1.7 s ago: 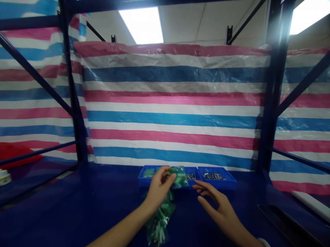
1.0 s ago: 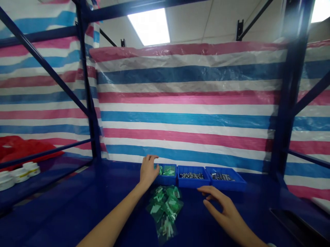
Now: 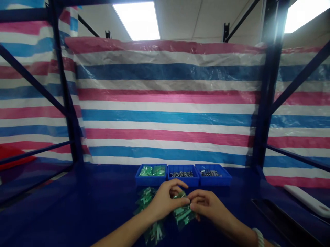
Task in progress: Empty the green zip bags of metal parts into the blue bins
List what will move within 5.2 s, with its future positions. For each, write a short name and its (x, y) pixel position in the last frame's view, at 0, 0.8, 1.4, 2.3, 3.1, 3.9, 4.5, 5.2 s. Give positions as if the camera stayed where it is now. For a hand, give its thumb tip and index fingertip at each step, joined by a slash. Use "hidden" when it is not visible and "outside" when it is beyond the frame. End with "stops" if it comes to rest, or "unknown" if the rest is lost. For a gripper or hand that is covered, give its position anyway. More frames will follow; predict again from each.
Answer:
small green zip bag: (183, 210) (194, 203) (144, 164) (146, 171) (146, 171) (146, 171) (146, 171) hidden
small green zip bag: hidden hidden (163, 197) (168, 196) (184, 198) (189, 194) (194, 200) (146, 167)
left hand: (190, 202)/(188, 190) (181, 199)/(192, 207) (144, 161)/(143, 154) (171, 198)/(167, 189) (187, 198)/(182, 186) (186, 190)/(182, 187) (187, 203)/(189, 205) (144, 168)/(142, 170)
right hand: (188, 206)/(187, 202) (203, 194)/(199, 199) (202, 189)/(198, 187) (201, 190)/(197, 191) (190, 201)/(189, 190) (193, 195)/(193, 195) (202, 198)/(199, 197) (198, 196)/(193, 195)

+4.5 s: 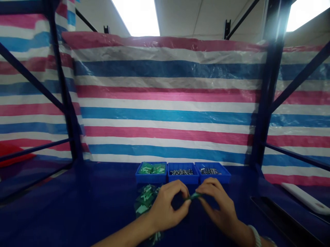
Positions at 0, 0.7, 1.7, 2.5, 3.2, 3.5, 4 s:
small green zip bag: (193, 197) (146, 165) (146, 169) (146, 169) hidden hidden hidden
small green zip bag: hidden (161, 194) (167, 192) (189, 192) (158, 163) (147, 167) (147, 169)
left hand: (187, 200)/(188, 202) (144, 165)/(142, 167) (166, 198)/(167, 189) (185, 192)/(184, 188) (155, 158)/(153, 156) (143, 161)/(144, 159) (140, 164)/(142, 161)
right hand: (202, 195)/(198, 194) (197, 193)/(193, 192) (197, 195)/(190, 194) (192, 196)/(195, 197) (197, 189)/(194, 188) (195, 191)/(193, 190) (196, 192)/(192, 192)

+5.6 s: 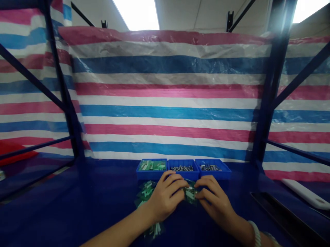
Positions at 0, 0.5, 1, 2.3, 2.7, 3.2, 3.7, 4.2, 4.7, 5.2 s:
small green zip bag: (190, 193) (182, 177) (159, 165) (159, 165) (159, 165) (159, 165) (159, 165) hidden hidden hidden
small green zip bag: (147, 187) (147, 187) (147, 187) (180, 192) (183, 205) (188, 188) (193, 190) (160, 150) (159, 162) (161, 165)
left hand: (182, 191)/(186, 199) (176, 175)/(175, 172) (157, 163)/(157, 160) (176, 184)/(180, 184) (187, 190)/(184, 186) (187, 191)/(183, 186) (185, 193)/(190, 195) (160, 149)/(160, 147) (160, 154)/(160, 153) (146, 155)/(143, 154)
right hand: (201, 194)/(196, 200) (199, 185)/(194, 176) (197, 189)/(192, 182) (189, 197)/(187, 191) (189, 197)/(188, 196) (193, 192)/(197, 193) (200, 192)/(196, 193) (200, 180)/(197, 179) stops

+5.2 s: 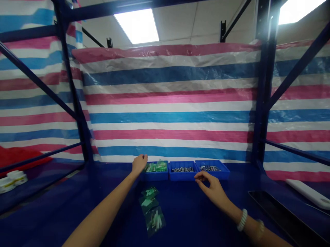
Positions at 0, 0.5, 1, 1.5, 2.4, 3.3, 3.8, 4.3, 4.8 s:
small green zip bag: (151, 193) (151, 193) (151, 193) (156, 186) (184, 182) (162, 156) (163, 163) stops
small green zip bag: (147, 202) (147, 202) (147, 202) (147, 202) (147, 202) (147, 202) (147, 202) (147, 202) (157, 193)
left hand: (148, 158)/(146, 157) (149, 160)/(147, 159) (150, 162)/(152, 160) (157, 191)/(160, 180) (175, 185)/(181, 192) (165, 153)/(163, 154) (166, 160)/(166, 158) (155, 161)/(162, 158) (157, 194)/(159, 184)
right hand: (198, 179)/(195, 179) (200, 176)/(197, 176) (211, 173)/(205, 168) (196, 184)/(191, 180) (195, 183)/(187, 185) (192, 182)/(183, 173) (190, 187)/(179, 178) (190, 189)/(178, 181) (187, 189)/(180, 176)

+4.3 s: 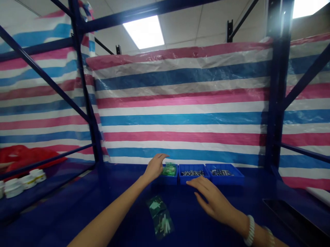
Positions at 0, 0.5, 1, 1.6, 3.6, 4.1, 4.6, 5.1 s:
small green zip bag: (155, 205) (164, 195) (189, 187) (190, 185) (158, 169) stops
small green zip bag: (163, 224) (163, 224) (163, 224) (163, 224) (163, 224) (162, 224) (187, 196) (189, 192)
left hand: (162, 163)/(169, 160) (165, 196)/(167, 187) (187, 188)/(182, 179) (184, 189)/(184, 184) (149, 168)/(158, 160) (162, 219)/(162, 210) (189, 191)/(187, 185) (191, 196)/(187, 187)
right hand: (199, 193)/(186, 185) (196, 193)/(188, 179) (192, 189)/(193, 190) (199, 188)/(196, 184) unknown

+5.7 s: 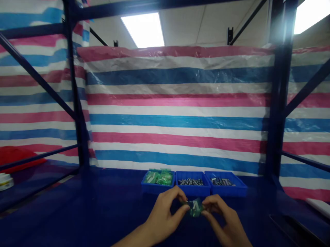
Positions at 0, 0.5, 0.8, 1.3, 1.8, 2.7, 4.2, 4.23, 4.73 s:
small green zip bag: (195, 207) (153, 159) (153, 167) (153, 167) (154, 168) (156, 175) stops
left hand: (189, 206)/(188, 205) (152, 158)/(153, 158) (151, 164)/(154, 164) (151, 165)/(154, 167) (155, 165)/(154, 164) (168, 165)/(168, 159) (177, 178)/(174, 170) (177, 178)/(174, 170) (163, 160)/(163, 152)
right hand: (204, 208)/(201, 206) (204, 202)/(200, 204) (204, 206)/(199, 209) (204, 208)/(199, 211) (204, 209)/(199, 214) (205, 207)/(200, 210) (219, 193)/(211, 187) (219, 193)/(211, 187) (237, 179)/(229, 174)

